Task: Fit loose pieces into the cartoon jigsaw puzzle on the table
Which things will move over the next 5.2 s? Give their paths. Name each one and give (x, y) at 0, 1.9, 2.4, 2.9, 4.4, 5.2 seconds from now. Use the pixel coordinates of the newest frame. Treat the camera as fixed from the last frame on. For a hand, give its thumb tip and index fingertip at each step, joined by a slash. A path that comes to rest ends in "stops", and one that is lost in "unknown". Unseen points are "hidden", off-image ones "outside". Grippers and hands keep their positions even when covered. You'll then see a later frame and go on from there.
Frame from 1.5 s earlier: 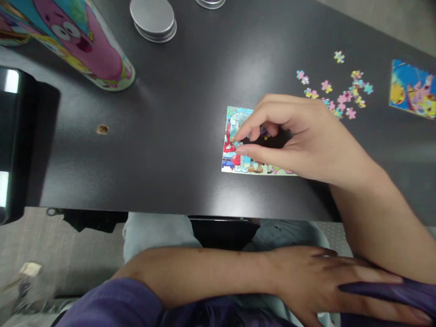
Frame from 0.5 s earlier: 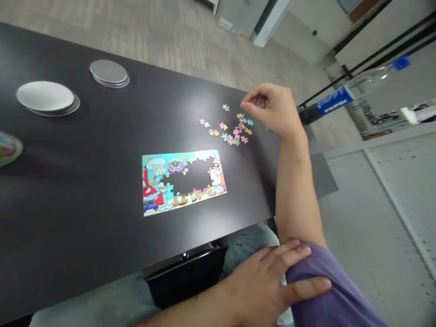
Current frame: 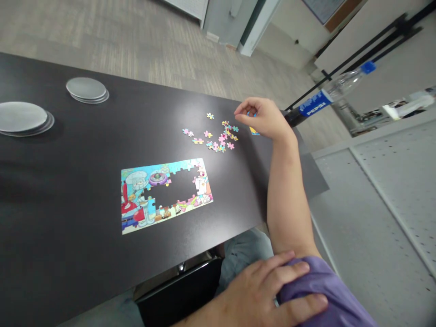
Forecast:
teal jigsaw piece: (210, 144) (206, 147) (212, 128) stops
turquoise jigsaw piece: (236, 129) (236, 129) (236, 129) (236, 129) (195, 148) (210, 145)
right hand: (231, 122)/(235, 119) (203, 155)/(212, 147) (204, 135)/(217, 127) (229, 123)/(230, 117) (196, 168)/(193, 142) (212, 151)/(225, 143)

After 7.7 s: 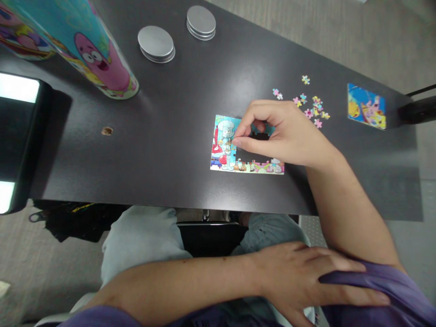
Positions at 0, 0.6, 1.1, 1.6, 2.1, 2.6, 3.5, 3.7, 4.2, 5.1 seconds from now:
yellow and blue jigsaw piece: (306, 80) (306, 80) (306, 80) (306, 80) (306, 80) (306, 80) (297, 86) (310, 85) (255, 138) (240, 153)
left hand: outside/(376, 293) (340, 321)/(378, 295) (343, 320)/(379, 295) (348, 321)/(382, 297) (365, 273)/(356, 264) (213, 105)/(215, 103) (228, 102)/(223, 103) (226, 104)/(226, 104) (228, 114)/(226, 112) (219, 139)/(224, 129)
right hand: (228, 151)/(240, 144) (230, 144)/(241, 142) (228, 142)/(234, 136) (242, 129)/(245, 125) (344, 53)/(336, 68) (312, 92)/(315, 90) (293, 92)/(297, 88) (299, 82)/(308, 85) (247, 149)/(256, 140) (238, 159)/(241, 152)

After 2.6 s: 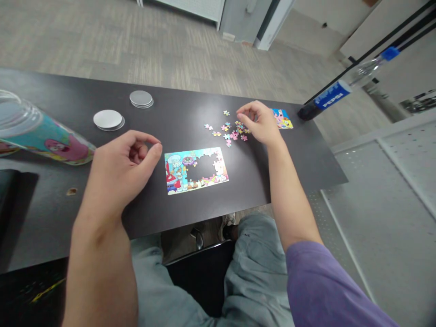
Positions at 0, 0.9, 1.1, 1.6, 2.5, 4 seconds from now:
yellow and blue jigsaw piece: (226, 113) (227, 116) (230, 116) (192, 163) (190, 176) (194, 169)
left hand: (156, 150)/(157, 148) (162, 147)/(160, 148) (162, 148)/(163, 148) (169, 153)/(170, 151) (172, 170)/(175, 161) (173, 170)/(176, 161)
right hand: (234, 119)/(236, 117) (227, 120)/(228, 117) (222, 116)/(231, 115) (188, 172)/(197, 163) (192, 180)/(192, 174) (198, 170)/(197, 169)

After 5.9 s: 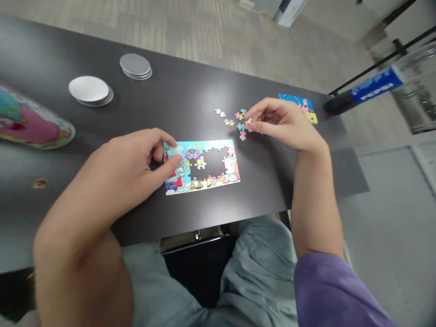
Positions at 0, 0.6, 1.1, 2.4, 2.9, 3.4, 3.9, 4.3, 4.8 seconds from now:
yellow jigsaw piece: (249, 121) (193, 163) (192, 163) (193, 165) (193, 165) (193, 165) (193, 165) (193, 165) hidden
yellow patterned jigsaw piece: (254, 111) (254, 111) (254, 111) (254, 111) (253, 112) (246, 112) (200, 172) stops
left hand: (174, 155)/(170, 152) (175, 155)/(176, 147) (175, 157)/(176, 149) (185, 159)/(179, 152) (183, 156)/(175, 151) (183, 158)/(179, 151) (177, 156)/(180, 147) (176, 156)/(181, 146) (188, 158)/(190, 160)
right hand: (240, 132)/(245, 122) (190, 176)/(192, 163) (190, 169)/(191, 161) (235, 116)/(239, 107) (252, 117)/(256, 113) (236, 120)/(244, 111) (198, 180)/(205, 173) (195, 184)/(205, 172) (259, 92)/(272, 98)

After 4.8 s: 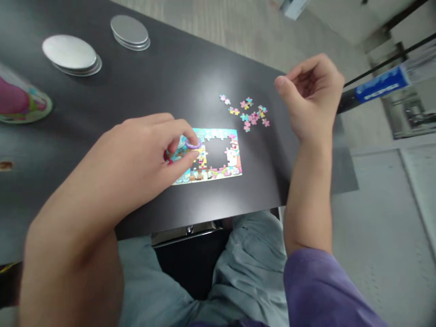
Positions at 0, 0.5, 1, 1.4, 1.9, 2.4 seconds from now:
yellow multicolored jigsaw piece: (261, 114) (262, 115) (261, 114) (268, 108) (206, 143) (204, 147)
left hand: (190, 146)/(191, 149) (194, 156)/(198, 165) (195, 156)/(197, 164) (195, 144)/(193, 153) (194, 147)/(199, 138) (194, 146)/(199, 143)
right hand: (275, 75)/(284, 87) (256, 121)/(265, 115) (251, 123)/(265, 116) (254, 113)/(272, 108) (203, 163)/(212, 143) (204, 169)/(208, 145)

